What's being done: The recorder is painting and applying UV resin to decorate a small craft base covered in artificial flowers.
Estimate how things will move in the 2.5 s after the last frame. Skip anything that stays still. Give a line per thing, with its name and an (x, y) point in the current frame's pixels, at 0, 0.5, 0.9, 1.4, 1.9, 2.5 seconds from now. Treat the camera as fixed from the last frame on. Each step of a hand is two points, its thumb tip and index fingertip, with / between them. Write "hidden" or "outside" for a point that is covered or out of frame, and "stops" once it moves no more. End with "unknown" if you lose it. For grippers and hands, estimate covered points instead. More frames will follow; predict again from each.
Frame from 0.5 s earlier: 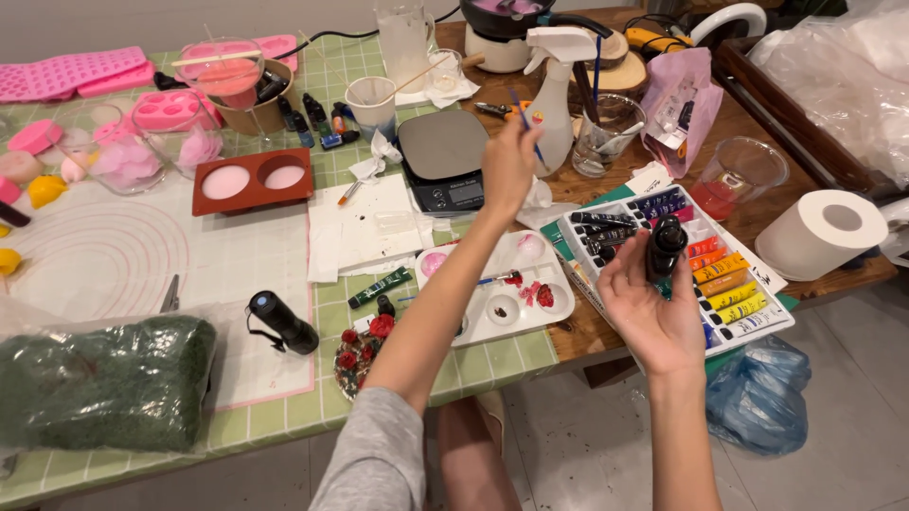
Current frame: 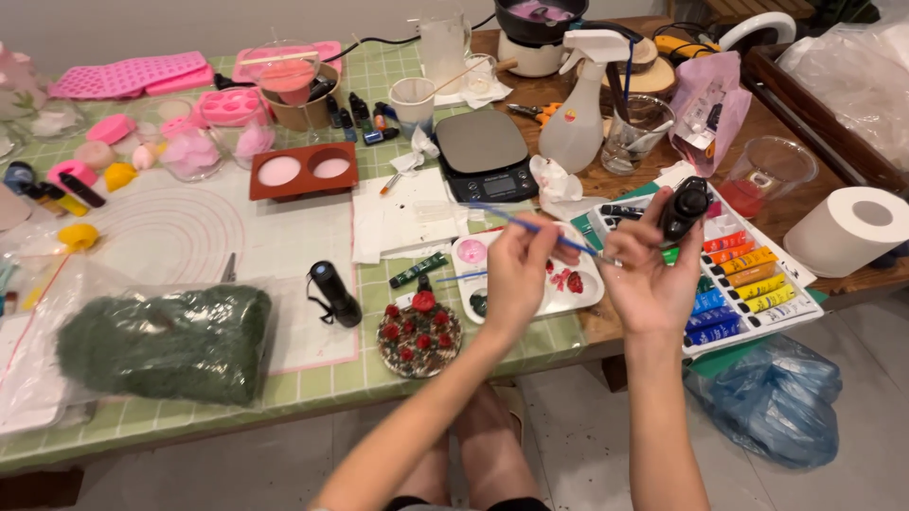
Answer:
blue paintbrush: (543, 233) (489, 408) (451, 438) (305, 364) (312, 358) (313, 359)
black UV resin bottle: (683, 212) (618, 298) (564, 303) (525, 256) (500, 224) (493, 220)
left hand: (552, 225)/(556, 232) (496, 395)/(503, 396) (453, 426)/(463, 426) (297, 361)/(312, 356) (306, 357)/(317, 352) (306, 357)/(319, 352)
right hand: (704, 217)/(674, 196) (633, 296)/(600, 281) (587, 295)/(550, 293) (532, 255)/(517, 249) (493, 233)/(497, 219) (480, 234)/(487, 216)

